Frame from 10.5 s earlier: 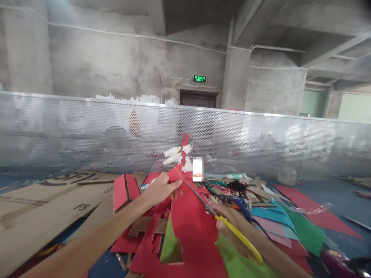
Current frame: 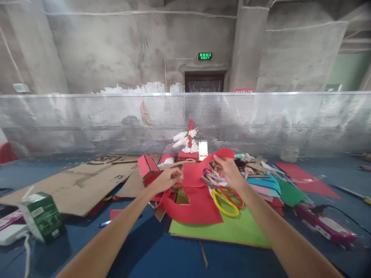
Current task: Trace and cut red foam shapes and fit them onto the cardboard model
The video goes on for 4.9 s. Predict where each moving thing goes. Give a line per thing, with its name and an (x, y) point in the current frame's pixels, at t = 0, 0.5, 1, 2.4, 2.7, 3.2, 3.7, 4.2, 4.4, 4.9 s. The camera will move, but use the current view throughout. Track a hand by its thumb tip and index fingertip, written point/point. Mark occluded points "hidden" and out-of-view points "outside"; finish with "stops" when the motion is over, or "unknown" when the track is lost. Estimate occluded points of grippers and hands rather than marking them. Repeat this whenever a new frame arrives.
red foam strip with rounded end: (206, 163) (196, 183) hidden (206, 171) (204, 183) (197, 187) (200, 176) (201, 175) (201, 176) (203, 172)
left hand: (184, 178)/(182, 180) (181, 188)/(182, 184) (174, 167)/(173, 169) (172, 169)/(173, 158) (178, 158)/(173, 150) (197, 180)/(193, 162) (200, 191)/(195, 185) (202, 195)/(192, 188) (202, 193)/(194, 189) (201, 190)/(191, 189)
right hand: (213, 156)/(215, 161) (204, 184)/(207, 184) unknown

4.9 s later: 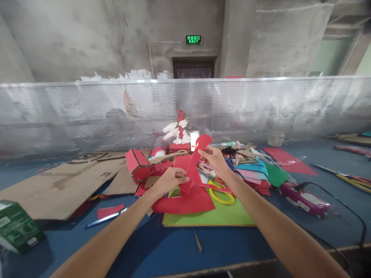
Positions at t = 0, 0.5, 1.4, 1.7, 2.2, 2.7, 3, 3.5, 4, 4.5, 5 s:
red foam strip with rounded end: (194, 163) (194, 164) (195, 161) (189, 162) (186, 164) (185, 165) (185, 166) (184, 166) (189, 183) (193, 190) (195, 187)
left hand: (192, 180)/(183, 181) (192, 182)/(184, 180) (187, 181)/(182, 179) (177, 177)/(174, 175) (171, 180)/(169, 178) (170, 182)/(168, 179) (169, 181)/(168, 179) (164, 179)/(165, 175) (164, 164)/(172, 165) (169, 166)/(178, 166) (176, 161)/(176, 152)
right hand: (198, 151)/(200, 153) (199, 150)/(203, 153) (205, 147)/(206, 147) (205, 147)/(207, 148) (204, 149)/(206, 153) (203, 150)/(206, 155) (203, 152)/(205, 155) (201, 155)/(204, 158) (195, 158)/(191, 163) (180, 167)/(183, 171) (182, 170)/(183, 173)

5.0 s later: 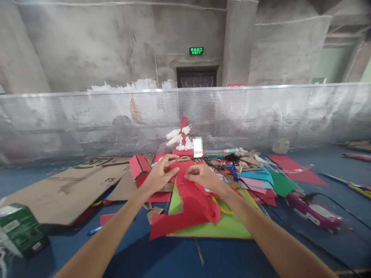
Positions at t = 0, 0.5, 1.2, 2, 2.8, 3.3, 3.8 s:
red foam strip with rounded end: (198, 195) (190, 180) (184, 172) (183, 172) (175, 182) (176, 189) (177, 192)
left hand: (179, 168)/(179, 159) (177, 169)/(179, 165) (176, 168)/(178, 167) (179, 172)/(180, 170) (161, 177)/(160, 179) (160, 187)/(157, 190) (160, 193)/(157, 195)
right hand: (185, 177)/(186, 179) (187, 172)/(186, 173) (188, 171)/(186, 172) (187, 173)/(185, 175) (195, 182)/(193, 181) (195, 182)/(193, 184) (195, 183)/(194, 185)

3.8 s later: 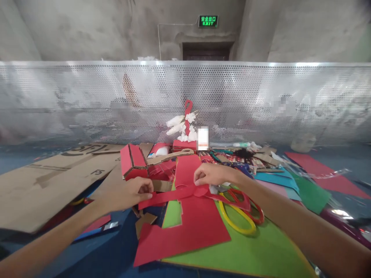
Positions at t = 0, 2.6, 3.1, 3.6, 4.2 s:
right hand: (198, 185)/(197, 187) (190, 189)/(185, 193) (200, 189)/(190, 200) (201, 190)/(189, 199) (193, 190)/(187, 197)

